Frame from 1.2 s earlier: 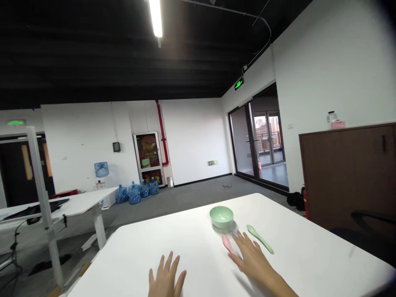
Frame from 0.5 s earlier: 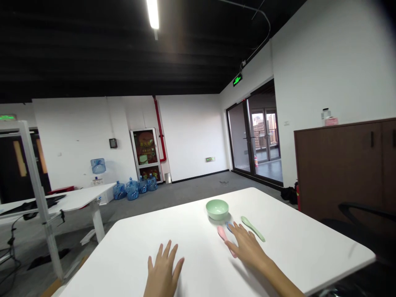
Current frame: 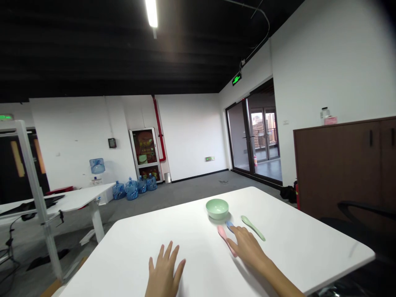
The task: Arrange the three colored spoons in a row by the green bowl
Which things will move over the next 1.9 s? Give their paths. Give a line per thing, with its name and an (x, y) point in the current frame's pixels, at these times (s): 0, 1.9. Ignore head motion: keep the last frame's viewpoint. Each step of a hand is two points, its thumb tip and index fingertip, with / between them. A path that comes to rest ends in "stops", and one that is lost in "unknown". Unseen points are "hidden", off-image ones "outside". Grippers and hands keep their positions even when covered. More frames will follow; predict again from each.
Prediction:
right hand: (230, 236)/(229, 236) (219, 218)/(217, 217)

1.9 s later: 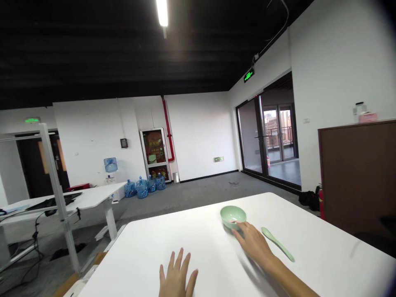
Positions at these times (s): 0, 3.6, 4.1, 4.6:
right hand: (236, 229)/(233, 226) (251, 256)/(251, 265) (247, 260)/(246, 267) (245, 254)/(246, 262)

